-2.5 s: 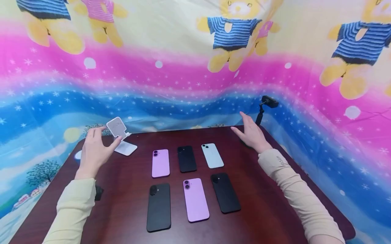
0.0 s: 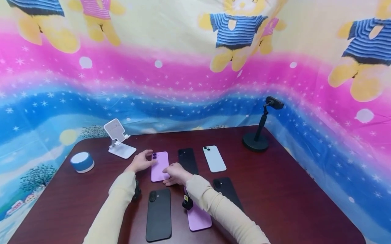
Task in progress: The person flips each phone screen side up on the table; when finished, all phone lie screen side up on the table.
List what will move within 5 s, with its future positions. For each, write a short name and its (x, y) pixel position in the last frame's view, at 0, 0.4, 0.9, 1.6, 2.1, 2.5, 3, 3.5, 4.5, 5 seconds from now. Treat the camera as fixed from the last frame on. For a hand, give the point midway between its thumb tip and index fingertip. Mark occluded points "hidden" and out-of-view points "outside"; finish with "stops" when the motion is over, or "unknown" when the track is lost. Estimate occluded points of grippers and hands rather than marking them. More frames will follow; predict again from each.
pink smartphone: (159, 166) (160, 165) (159, 165) (159, 163) (158, 158) (158, 157) (158, 157) (155, 156) (157, 158) (156, 161)
left hand: (152, 156) (153, 156) (152, 155) (149, 151) (146, 143) (150, 146) (149, 145) (149, 144) (143, 148) (144, 155)
right hand: (161, 171) (161, 170) (160, 170) (160, 168) (157, 167) (155, 168) (154, 168) (152, 163) (161, 154) (161, 164)

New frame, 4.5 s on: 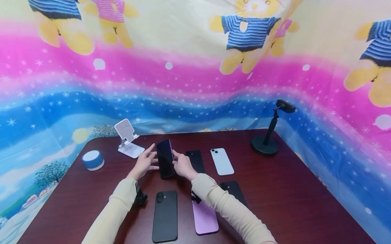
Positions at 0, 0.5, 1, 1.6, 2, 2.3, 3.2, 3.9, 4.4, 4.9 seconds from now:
left hand: (151, 148) (152, 155) (155, 159) (156, 161) (155, 161) (156, 161) (155, 164) (168, 156) (181, 154) (183, 153)
right hand: (169, 154) (169, 165) (168, 169) (167, 170) (167, 169) (167, 169) (166, 172) (181, 168) (198, 175) (196, 171)

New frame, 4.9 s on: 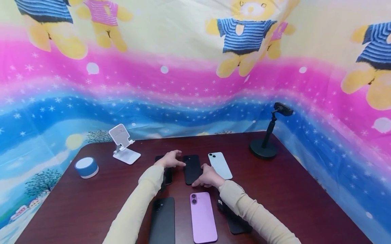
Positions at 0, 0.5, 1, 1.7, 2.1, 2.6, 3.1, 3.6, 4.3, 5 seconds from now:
left hand: (180, 158) (181, 157) (181, 155) (178, 155) (179, 154) (179, 154) (183, 151) (183, 151) (184, 149) (179, 154)
right hand: (194, 176) (193, 175) (192, 176) (189, 176) (189, 177) (188, 176) (189, 174) (187, 174) (185, 162) (189, 160)

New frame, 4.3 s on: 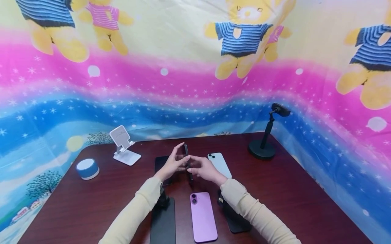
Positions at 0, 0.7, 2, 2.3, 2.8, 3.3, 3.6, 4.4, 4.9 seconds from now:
left hand: (183, 149) (179, 154) (178, 164) (177, 164) (179, 166) (181, 166) (180, 166) (180, 163) (187, 161)
right hand: (185, 162) (188, 160) (195, 167) (193, 168) (190, 168) (191, 167) (191, 167) (192, 168) (212, 163)

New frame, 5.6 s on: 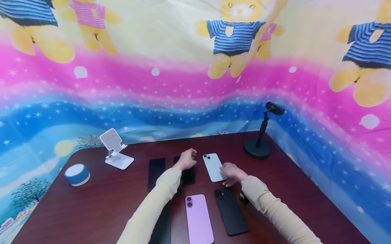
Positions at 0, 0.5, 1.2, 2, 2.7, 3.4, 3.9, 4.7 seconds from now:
pale blue smartphone: (214, 167) (214, 167) (212, 167) (210, 162) (210, 161) (208, 163) (209, 162) (212, 161)
left hand: (193, 157) (197, 159) (199, 159) (199, 150) (200, 151) (201, 153) stops
right hand: (218, 167) (218, 167) (215, 169) (210, 172) (210, 174) (207, 173) (209, 171) (208, 157)

